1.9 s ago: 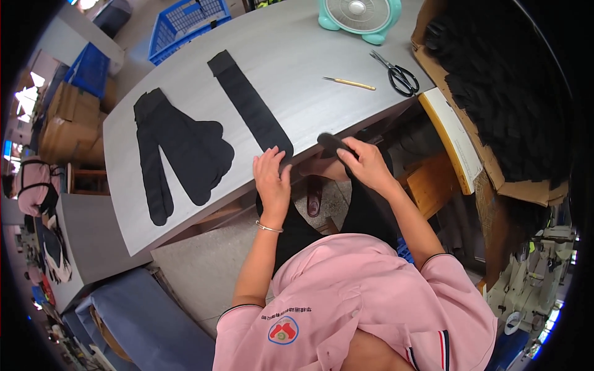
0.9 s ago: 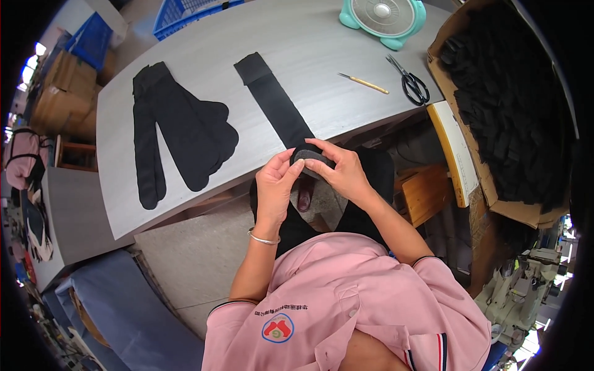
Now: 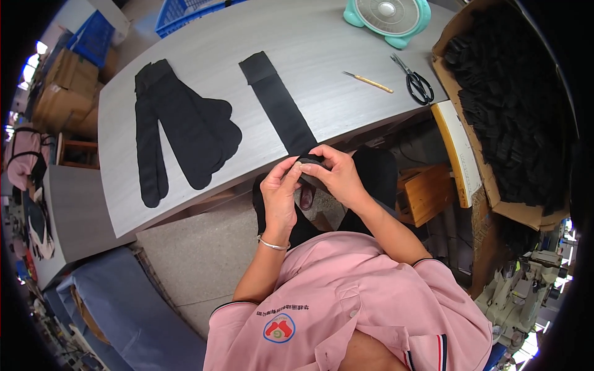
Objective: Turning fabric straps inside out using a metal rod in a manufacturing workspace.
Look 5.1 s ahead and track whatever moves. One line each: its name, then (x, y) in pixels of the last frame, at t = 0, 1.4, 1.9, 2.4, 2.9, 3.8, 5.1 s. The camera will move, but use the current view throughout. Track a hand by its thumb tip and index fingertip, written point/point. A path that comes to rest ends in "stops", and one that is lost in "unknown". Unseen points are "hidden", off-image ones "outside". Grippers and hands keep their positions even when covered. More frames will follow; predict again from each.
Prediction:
black fabric strap: (279, 109) (293, 117) (291, 114) (296, 114) (300, 111) (309, 113) (299, 123)
flat gray metal rod: (316, 162) (336, 178) (335, 176) (391, 202) (393, 190) (358, 161) (355, 170)
left hand: (295, 165)/(298, 159) (321, 175)/(322, 171) (314, 166)/(314, 168) (317, 164)/(313, 164) (330, 159)/(326, 160) (341, 161)/(337, 161) (341, 157)/(347, 156)
right hand: (304, 167)/(308, 159) (322, 180)/(329, 175) (323, 177)/(330, 176) (328, 169)/(337, 165) (339, 162)/(347, 158) (347, 163)/(349, 157) (344, 170)/(353, 163)

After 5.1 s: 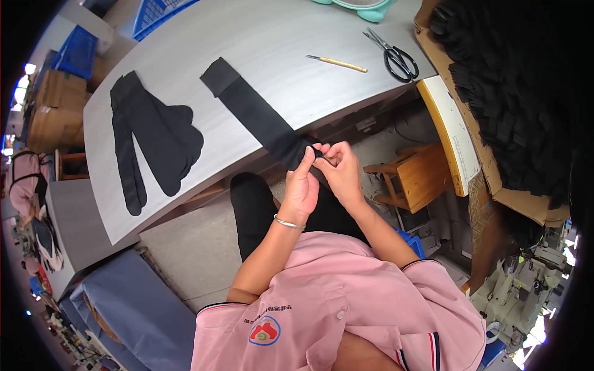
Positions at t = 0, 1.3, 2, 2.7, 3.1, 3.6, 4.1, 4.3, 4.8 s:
black fabric strap: (261, 118) (231, 98) (237, 93) (238, 106) (250, 107) (252, 110) (251, 132) (252, 128) (245, 133)
flat gray metal rod: (328, 161) (300, 146) (309, 144) (310, 145) (315, 151) (316, 155) (313, 180) (310, 173) (341, 218)
left hand: (307, 150)/(316, 146) (281, 121)/(291, 123) (292, 122)/(306, 128) (285, 126)/(305, 132) (298, 133)/(310, 137) (289, 137)/(306, 145) (276, 145)/(290, 145) (285, 157)/(299, 157) (274, 162)/(292, 163)
right hand: (316, 162)/(325, 153) (299, 150)/(299, 128) (314, 154)/(301, 129) (311, 163)/(302, 140) (315, 169)/(312, 157) (316, 175)/(305, 152) (308, 192)/(300, 174) (305, 187)/(305, 180) (302, 188)/(289, 170)

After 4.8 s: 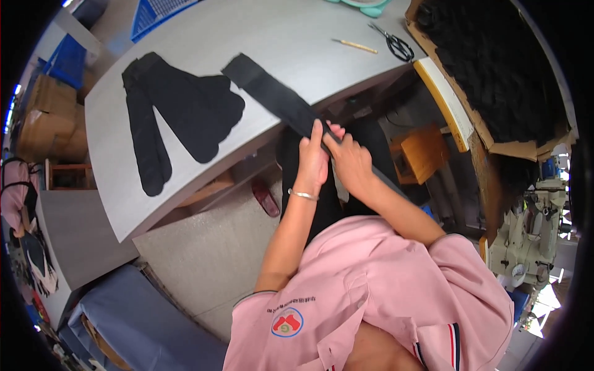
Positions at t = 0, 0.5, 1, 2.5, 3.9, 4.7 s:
black fabric strap: (281, 100) (283, 105) (280, 100) (300, 109) (287, 102) (290, 105)
flat gray metal rod: (376, 173) (372, 176) (341, 147) (346, 142) (323, 127) (319, 143)
left hand: (315, 121)/(329, 124) (313, 119)/(322, 120) (311, 118)/(325, 122) (323, 113)/(329, 115) (314, 112)/(320, 115) (314, 119)/(319, 120)
right hand: (335, 152)/(323, 133) (337, 160)/(332, 149) (337, 155)/(324, 134) (350, 158)/(340, 138) (328, 146)/(329, 144) (339, 168)/(336, 142)

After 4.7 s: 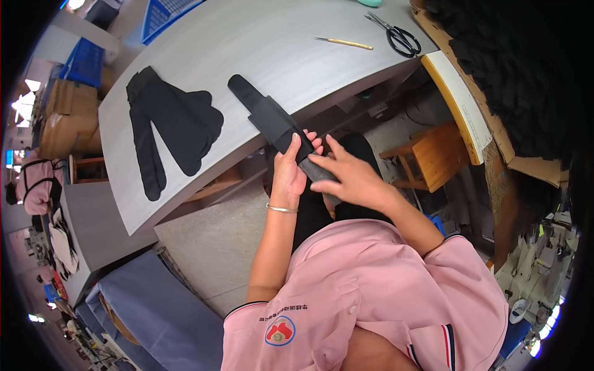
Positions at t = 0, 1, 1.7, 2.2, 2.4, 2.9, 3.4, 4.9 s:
black fabric strap: (272, 119) (290, 117) (286, 120) (292, 125) (292, 126) (274, 129) (287, 121) (287, 119)
flat gray metal rod: (302, 158) (305, 142) (302, 146) (300, 143) (302, 144) (282, 141) (292, 129) (290, 126)
left hand: (296, 134)/(305, 132) (289, 148)/(323, 146) (302, 139)/(319, 141) (295, 149)/(324, 148) (310, 147)/(325, 148) (312, 159)/(319, 154) (321, 149)/(325, 144) (279, 145)/(319, 142)
right hand: (317, 187)/(317, 158) (274, 79)/(284, 87) (269, 84)/(281, 89) (268, 82)/(280, 85) (268, 81)/(280, 85) (293, 91)/(292, 91) (334, 169)/(332, 179) (263, 90)/(281, 93)

